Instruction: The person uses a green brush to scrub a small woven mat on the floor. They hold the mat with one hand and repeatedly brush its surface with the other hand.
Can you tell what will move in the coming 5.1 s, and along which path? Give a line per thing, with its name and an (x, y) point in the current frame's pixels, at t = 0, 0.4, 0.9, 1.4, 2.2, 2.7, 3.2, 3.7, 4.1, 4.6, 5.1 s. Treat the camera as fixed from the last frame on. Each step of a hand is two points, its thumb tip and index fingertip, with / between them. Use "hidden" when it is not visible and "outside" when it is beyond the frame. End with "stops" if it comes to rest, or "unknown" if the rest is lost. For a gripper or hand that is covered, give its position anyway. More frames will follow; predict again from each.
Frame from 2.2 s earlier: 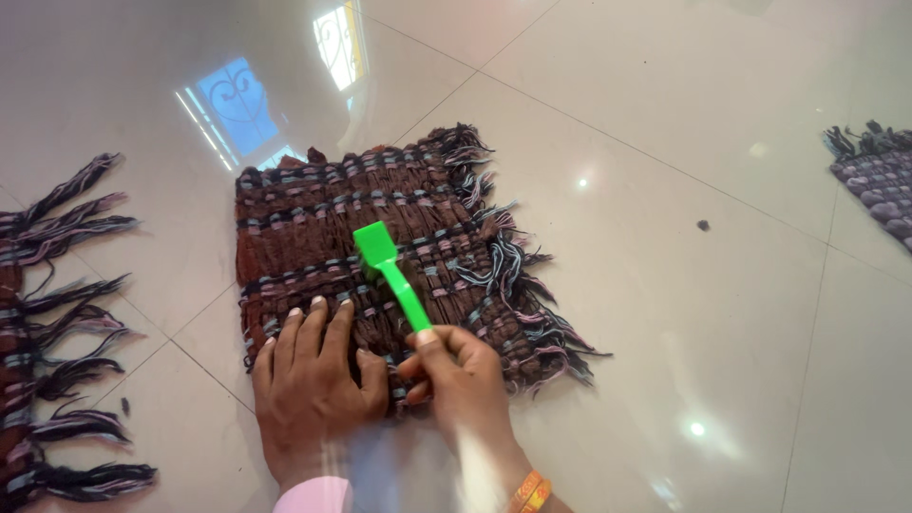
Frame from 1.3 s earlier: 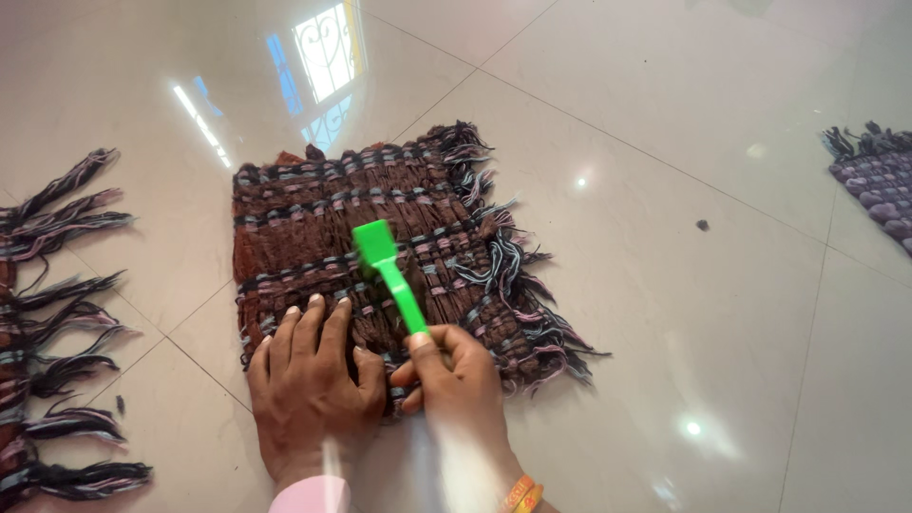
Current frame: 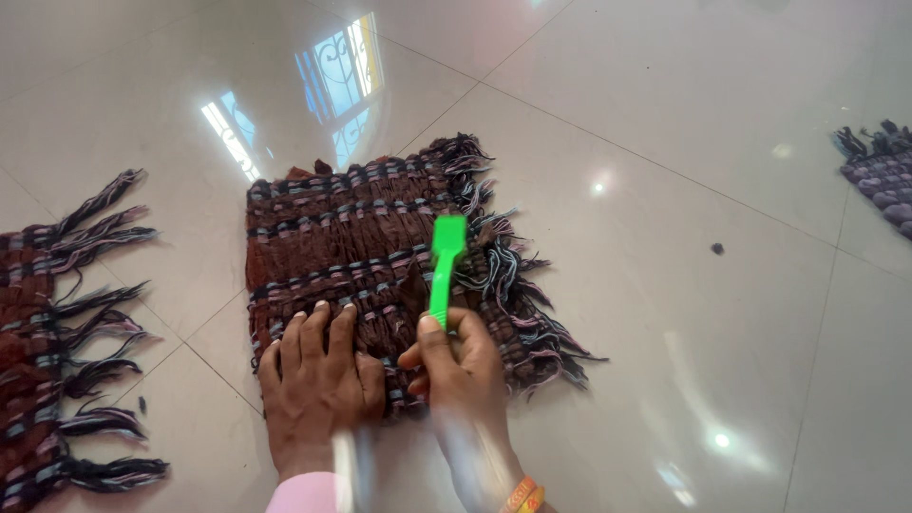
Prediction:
green plastic brush: (442, 275) (425, 283) (404, 283) (408, 303) (453, 267) (422, 263) (406, 263) (406, 281) (408, 279) (410, 278) (425, 271)
right hand: (427, 319)/(420, 324) (417, 320)/(406, 329) (404, 327)/(396, 338) (429, 350)/(417, 348) (469, 309)/(458, 326) (433, 315)/(427, 333) (430, 318)/(424, 334) (419, 327)/(419, 340) (427, 319)/(416, 340) (435, 314)/(432, 336) (453, 305)/(456, 326)

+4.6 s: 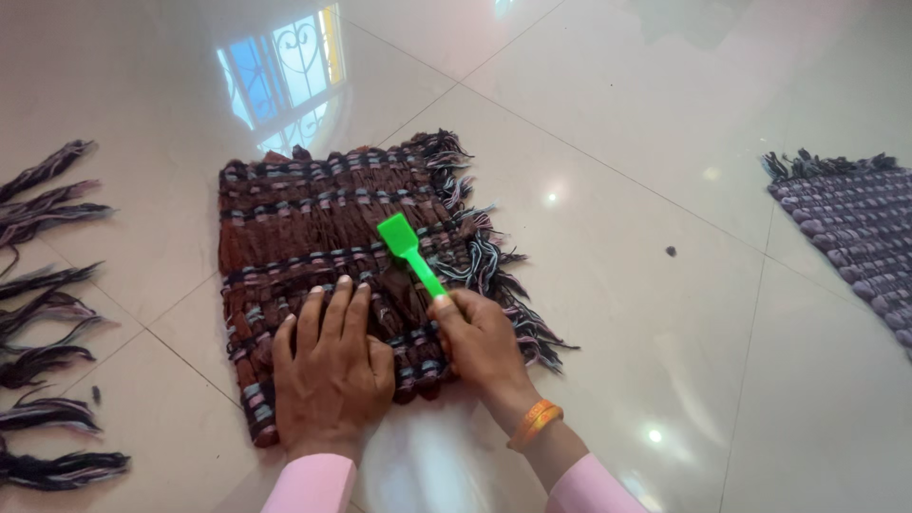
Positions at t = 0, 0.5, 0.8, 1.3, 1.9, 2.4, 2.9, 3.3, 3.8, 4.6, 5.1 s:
green plastic brush: (416, 262) (429, 257) (421, 263) (443, 255) (513, 224) (495, 216) (479, 226) (497, 218) (393, 260) (348, 262) (308, 292)
left hand: (371, 340)/(359, 286) (369, 338)/(359, 287) (370, 337)/(358, 287) (369, 338)/(357, 289) (368, 340)/(356, 293) (369, 341)/(357, 293) (370, 339)/(358, 291) (372, 341)/(361, 292) (381, 359)/(388, 309) (350, 368)/(332, 319) (354, 357)/(329, 322)
right hand: (438, 296)/(433, 318) (455, 289)/(454, 310) (439, 299)/(436, 317) (463, 292)/(463, 309) (494, 261)/(491, 271) (482, 262)/(480, 271) (474, 268)/(470, 277) (486, 263)/(479, 275) (398, 321)/(386, 314) (380, 310)/(367, 328) (348, 332)/(343, 350)

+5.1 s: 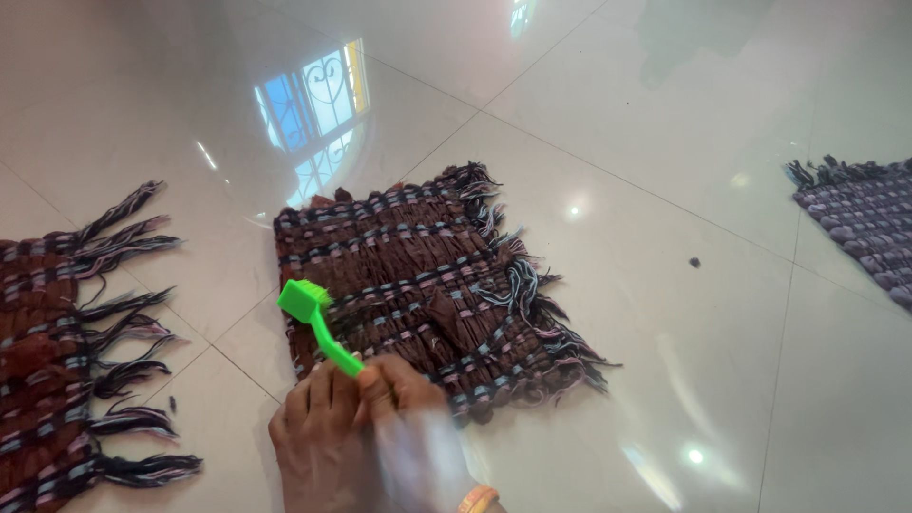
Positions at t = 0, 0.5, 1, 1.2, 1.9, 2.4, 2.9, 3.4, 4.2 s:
green plastic brush: (323, 333) (324, 332) (357, 316) (379, 282) (337, 300) (371, 283) (347, 311) (347, 318) (371, 282)
left hand: (371, 393)/(346, 358) (360, 388)/(341, 360) (366, 396)/(343, 362) (358, 397)/(344, 359) (350, 393)/(333, 355) (360, 393)/(337, 357) (359, 391)/(343, 356) (364, 404)/(345, 357) (360, 404)/(340, 361)
right hand: (363, 373)/(359, 389) (362, 374)/(356, 388) (385, 369)/(382, 384) (385, 344)/(380, 352) (363, 368)/(354, 370) (373, 350)/(369, 351) (362, 377)/(361, 379) (362, 379)/(359, 393) (380, 357)/(373, 360)

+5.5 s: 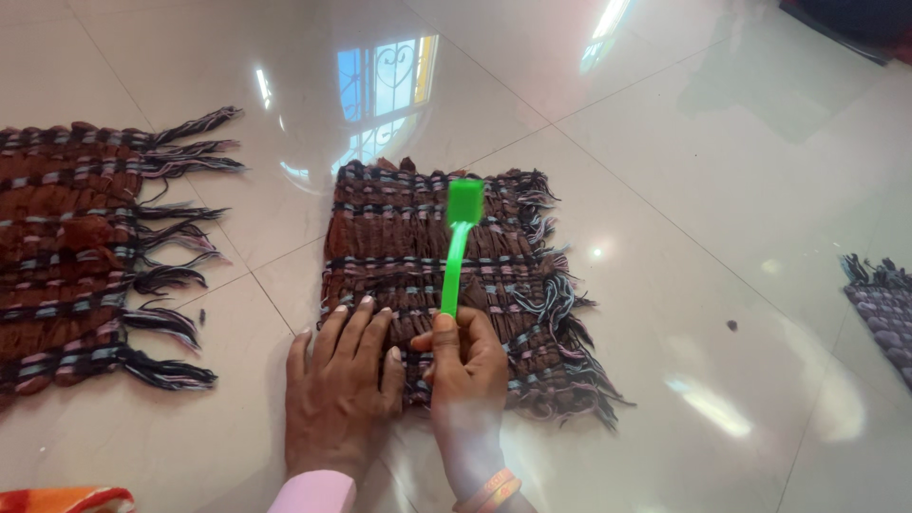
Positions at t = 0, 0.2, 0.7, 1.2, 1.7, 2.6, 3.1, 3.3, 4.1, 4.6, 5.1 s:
green plastic brush: (455, 255) (389, 279) (444, 279) (441, 278) (467, 241) (472, 240) (439, 285) (436, 287) (423, 289) (490, 287) (454, 294)
left hand: (392, 354)/(381, 307) (391, 359)/(381, 301) (402, 358)/(388, 320) (399, 360)/(389, 313) (401, 356)/(392, 314) (401, 357)/(392, 313) (397, 367)/(389, 309) (393, 366)/(395, 315) (412, 362)/(394, 317) stops
right hand: (438, 318)/(427, 324) (405, 335)/(398, 346) (443, 329)/(430, 337) (455, 319)/(440, 332) (461, 310)/(450, 309) (453, 306)/(445, 315) (445, 333)/(437, 342) (443, 326)/(426, 343) (430, 333)/(422, 348) (503, 327)/(480, 330) (455, 337)/(448, 343)

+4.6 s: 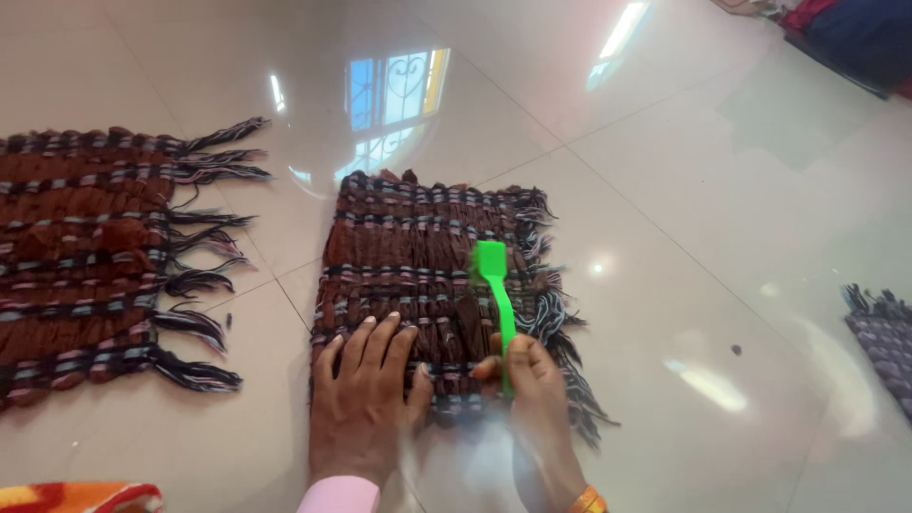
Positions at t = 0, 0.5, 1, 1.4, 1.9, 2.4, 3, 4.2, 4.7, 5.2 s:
green plastic brush: (503, 301) (468, 306) (473, 304) (455, 313) (475, 300) (461, 301) (500, 299) (479, 315) (490, 310) (488, 303)
left hand: (421, 374)/(407, 330) (422, 375)/(412, 316) (420, 370)/(410, 326) (427, 364)/(419, 317) (421, 359)/(410, 314) (424, 359)/(416, 312) (423, 360)/(418, 309) (424, 367)/(418, 308) (420, 372)/(414, 315) (433, 370)/(420, 308)
right hand: (515, 340)/(492, 342) (468, 349)/(460, 354) (481, 354)/(473, 354) (460, 359)/(451, 364) (478, 346)/(469, 351) (467, 351)/(458, 355) (489, 338)/(484, 345) (489, 367)/(499, 366) (501, 356)/(507, 359) (488, 352)/(508, 332)

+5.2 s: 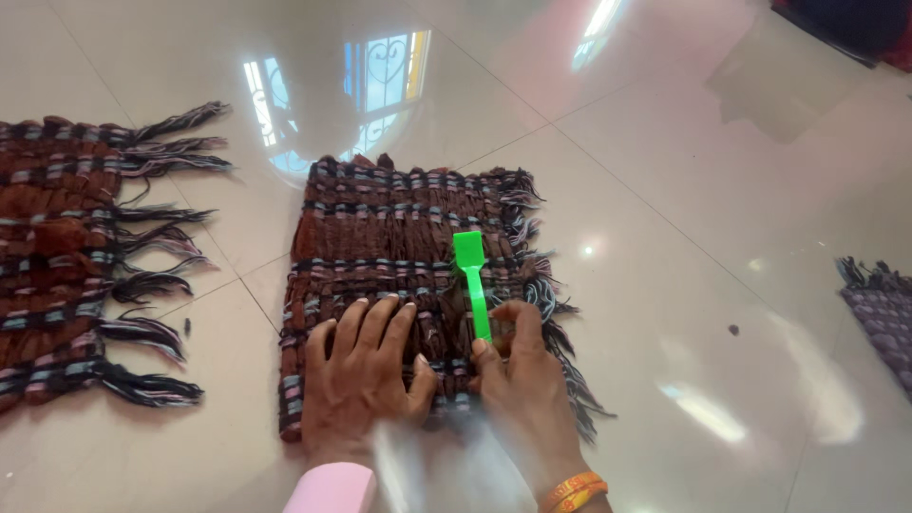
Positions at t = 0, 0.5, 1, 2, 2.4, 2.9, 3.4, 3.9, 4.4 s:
green plastic brush: (476, 289) (483, 298) (467, 293) (478, 292) (476, 297) (487, 288) (504, 290) (520, 287) (586, 269)
right hand: (478, 341)/(498, 319) (491, 338)/(472, 353) (486, 334)/(470, 358) (489, 337)/(475, 352) (489, 337)/(476, 351) (504, 331)/(491, 343) (517, 332)/(505, 340) (532, 327)/(522, 333) (573, 310)/(566, 308)

